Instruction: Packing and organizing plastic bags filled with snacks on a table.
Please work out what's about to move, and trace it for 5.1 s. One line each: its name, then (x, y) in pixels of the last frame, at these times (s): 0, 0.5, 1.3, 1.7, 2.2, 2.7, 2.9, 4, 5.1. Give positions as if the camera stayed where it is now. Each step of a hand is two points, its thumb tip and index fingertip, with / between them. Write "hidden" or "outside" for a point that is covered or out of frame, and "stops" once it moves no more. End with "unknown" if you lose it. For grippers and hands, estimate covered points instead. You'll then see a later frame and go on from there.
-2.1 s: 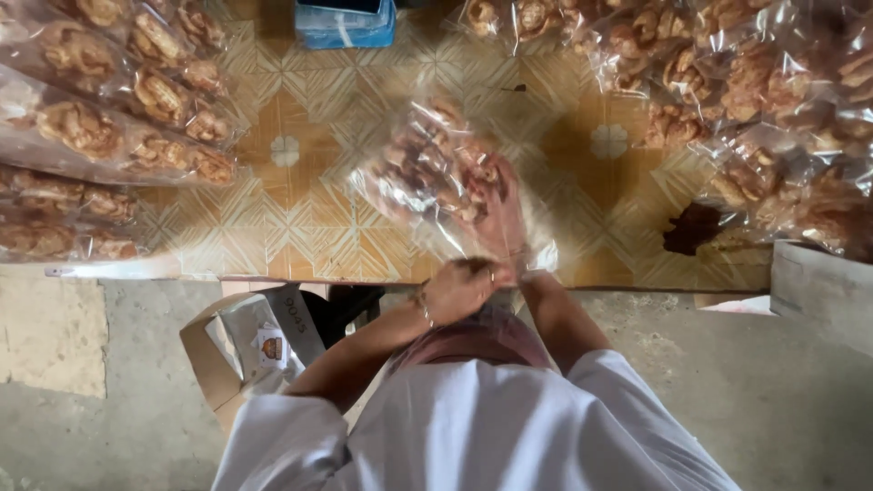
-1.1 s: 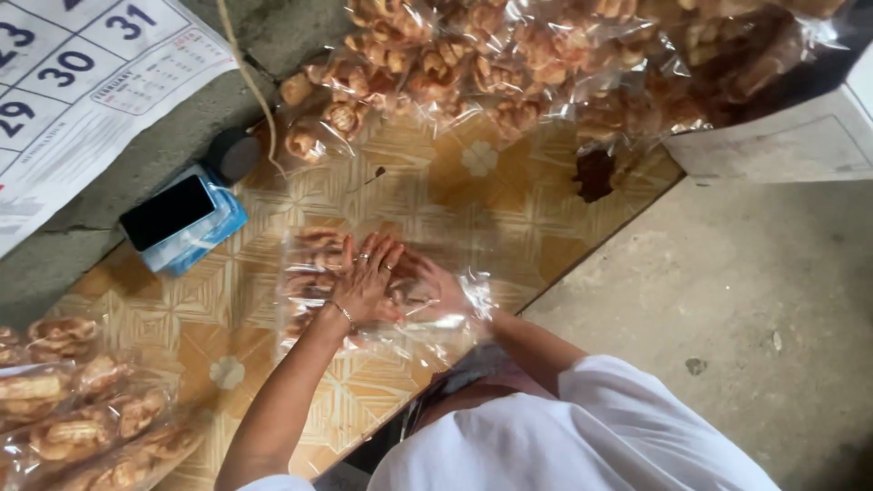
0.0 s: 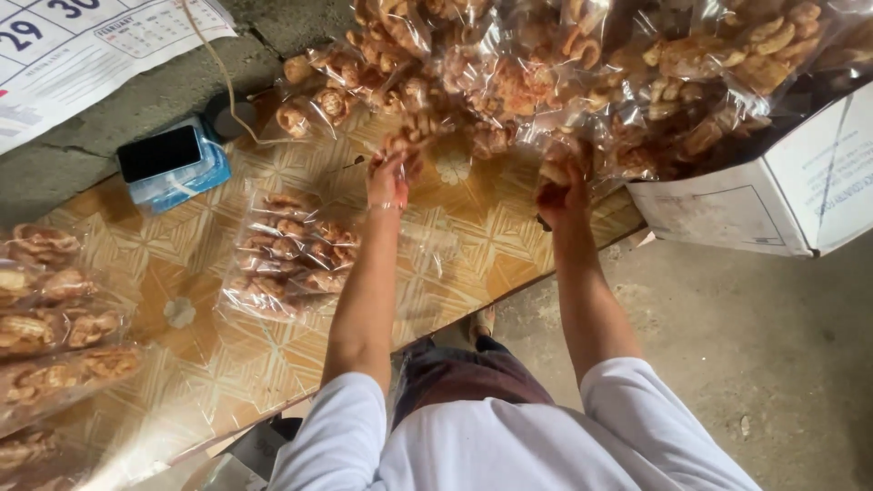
large clear bag of snack packets: (297, 256) (297, 256) (297, 256) (297, 256) (297, 256) (297, 256) (297, 256) (275, 280) (280, 271)
small snack packet: (562, 161) (546, 201) (531, 222) (538, 220) (516, 212) (506, 219) (497, 230) (383, 304) (347, 291)
small snack packet: (406, 140) (478, 205) (527, 224) (535, 220) (510, 215) (493, 228) (485, 242) (357, 328) (322, 306)
small snack packet: (491, 136) (491, 136) (475, 151) (478, 181) (483, 186) (471, 213) (466, 235) (347, 324) (314, 300)
left hand: (407, 147)/(387, 151) (469, 192)/(460, 192) (466, 155)/(441, 163) (475, 179)/(455, 170) (465, 185)/(469, 180) (458, 206)/(463, 203) (445, 219)/(458, 218) (328, 360)/(334, 380) (359, 369)/(349, 366)
right hand: (574, 142)/(566, 150) (545, 198)/(550, 197) (531, 224)/(530, 217) (554, 207)/(542, 214) (528, 201)/(524, 208) (518, 206)/(515, 216) (505, 220)/(500, 225) (380, 327)/(366, 302) (336, 296)/(325, 282)

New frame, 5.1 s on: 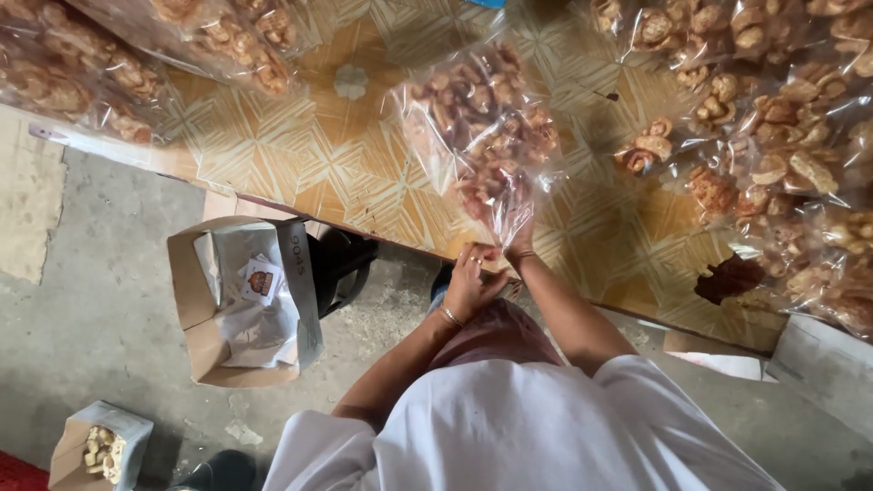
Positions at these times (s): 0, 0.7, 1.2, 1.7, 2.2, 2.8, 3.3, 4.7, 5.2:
large clear bag of snack packets: (477, 130) (474, 132) (477, 139) (470, 132) (470, 128) (470, 128) (470, 128) (469, 139) (488, 148)
small snack packet: (645, 146) (645, 146) (645, 146) (645, 146) (645, 146) (698, 206) (707, 225) (635, 306) (618, 262)
small reddish snack packet: (711, 191) (711, 191) (711, 191) (711, 191) (705, 196) (685, 240) (698, 235) (642, 315) (611, 261)
small snack packet: hidden hidden hidden hidden hidden (718, 132) (684, 126) (605, 288) (610, 260)
left hand: (501, 268)/(497, 259) (526, 291)/(532, 290) (539, 173)/(553, 138) (571, 163)/(579, 131) (650, 179)/(643, 148) (707, 178)/(699, 181) (685, 181)/(715, 160) (549, 229)/(542, 225) (583, 223)/(582, 220)
right hand: (497, 191)/(501, 173) (456, 197)/(476, 156) (535, 186)/(537, 174) (644, 250)/(651, 248) (743, 193)/(754, 213) (704, 239)/(702, 242) (736, 234)/(725, 232) (664, 307)/(654, 307) (590, 275)/(631, 249)

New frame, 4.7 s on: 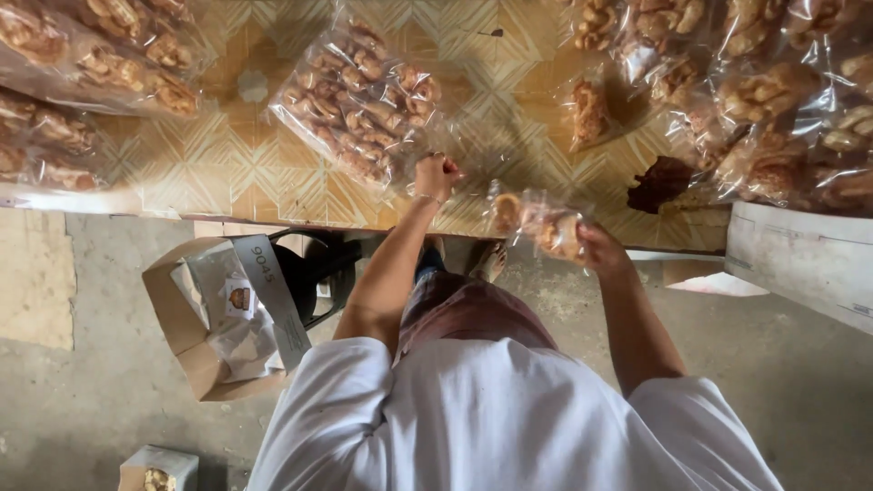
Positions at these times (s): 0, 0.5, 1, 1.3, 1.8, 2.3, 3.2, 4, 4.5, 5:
small snack packet: (543, 225) (484, 179) (445, 138) (451, 125) hidden hidden hidden hidden hidden hidden
small reddish snack packet: (562, 235) (496, 183) (453, 147) (458, 136) hidden hidden hidden hidden hidden hidden
small snack packet: (507, 214) (473, 177) (436, 138) hidden hidden hidden hidden hidden hidden hidden
small snack packet: (587, 112) (587, 112) (587, 112) (587, 112) (587, 112) (585, 105) (551, 103) (621, 220) (579, 189) (486, 218)
small snack packet: hidden hidden hidden hidden hidden (564, 2) (548, 86) (623, 208) (567, 182) (470, 216)
small snack packet: hidden hidden hidden hidden hidden hidden hidden (605, 108) (544, 155) (472, 204)
left hand: (463, 175)/(454, 172) (464, 154)/(464, 152) (465, 115)/(455, 84) (427, 171)/(461, 92) (437, 168)/(468, 103) (592, 26)/(564, 25) (557, 70)/(553, 75) (622, 128)/(619, 95) (538, 138)/(539, 133) (420, 202)/(422, 201)
right hand: (569, 218)/(561, 221) (460, 198)/(490, 161) (460, 131)/(466, 116) (431, 143)/(454, 99) (440, 136)/(445, 105) (576, 105)/(610, 80) (593, 82)/(568, 76) (649, 212)/(633, 207) (601, 186)/(578, 168) (460, 244)/(474, 202)

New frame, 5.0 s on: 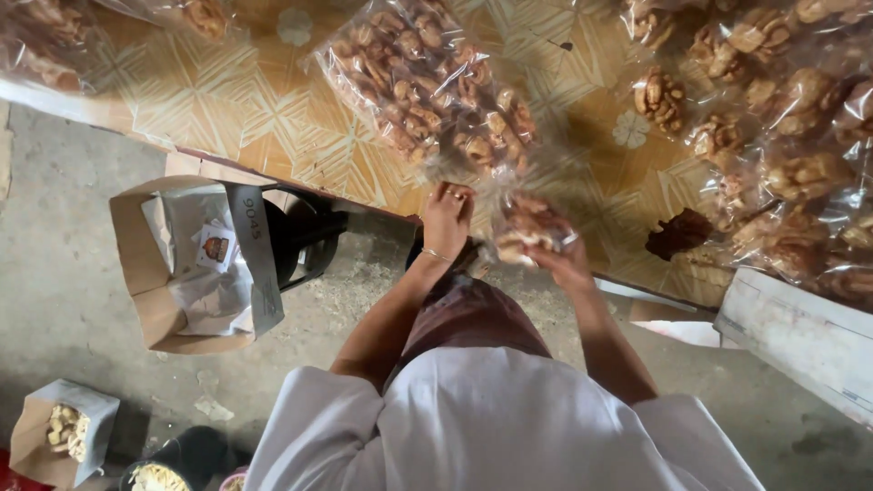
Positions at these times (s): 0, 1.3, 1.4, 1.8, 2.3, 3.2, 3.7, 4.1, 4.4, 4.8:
large clear bag of snack packets: (426, 89) (400, 96) (399, 92) (370, 95) (358, 97) (362, 96) (380, 105) (377, 102) (373, 110) (376, 112)
small snack packet: (532, 229) (461, 174) (460, 171) (425, 169) (422, 168) (403, 158) hidden hidden hidden hidden
small snack packet: (527, 225) (455, 171) (454, 168) (419, 166) (413, 168) hidden hidden hidden hidden hidden
small snack packet: (532, 214) (465, 160) (464, 157) hidden hidden hidden hidden hidden hidden hidden
left hand: (469, 197)/(472, 196) (448, 226)/(446, 218) (442, 226)/(443, 214) (433, 215)/(432, 209) (399, 208)/(398, 211) (427, 215)/(424, 221) (470, 234)/(473, 228) (426, 212)/(438, 128) (407, 189)/(429, 125) (472, 142)/(461, 73)
right hand: (511, 251)/(533, 212) (445, 202)/(458, 162) (445, 197)/(459, 158) (414, 195)/(429, 150) (420, 158)/(429, 143) (387, 180)/(412, 135) (411, 190)/(420, 143) (468, 180)/(459, 154) (450, 146)/(452, 137) (483, 148)/(487, 155)

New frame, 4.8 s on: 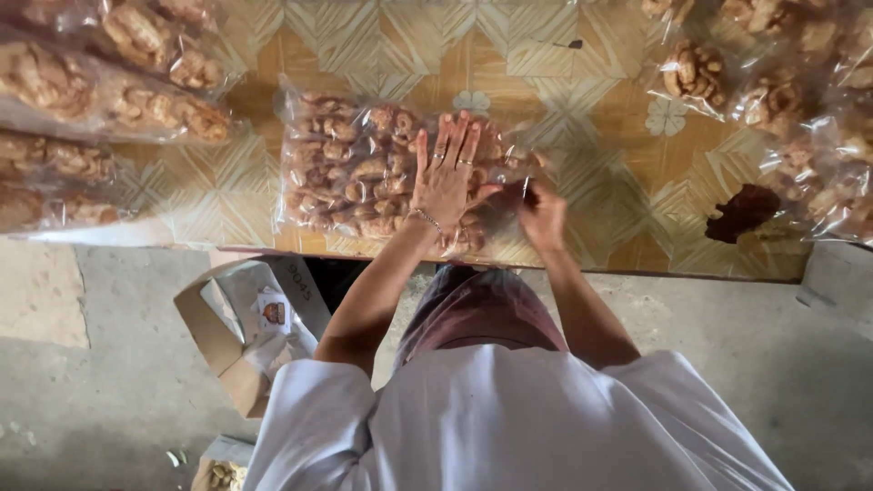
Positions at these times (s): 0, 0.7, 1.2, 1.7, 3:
large clear bag of snack packets: (396, 175) (385, 162) (376, 156) (369, 162) (392, 149)
left hand: (503, 189)/(476, 123) (501, 172)/(483, 114) (498, 150)/(482, 98) (493, 153)/(475, 102) (491, 228)/(480, 188)
right hand: (515, 187)/(519, 190) (500, 147)/(502, 133) (471, 180)/(464, 166) (476, 232)/(485, 227) (479, 241)/(481, 227)

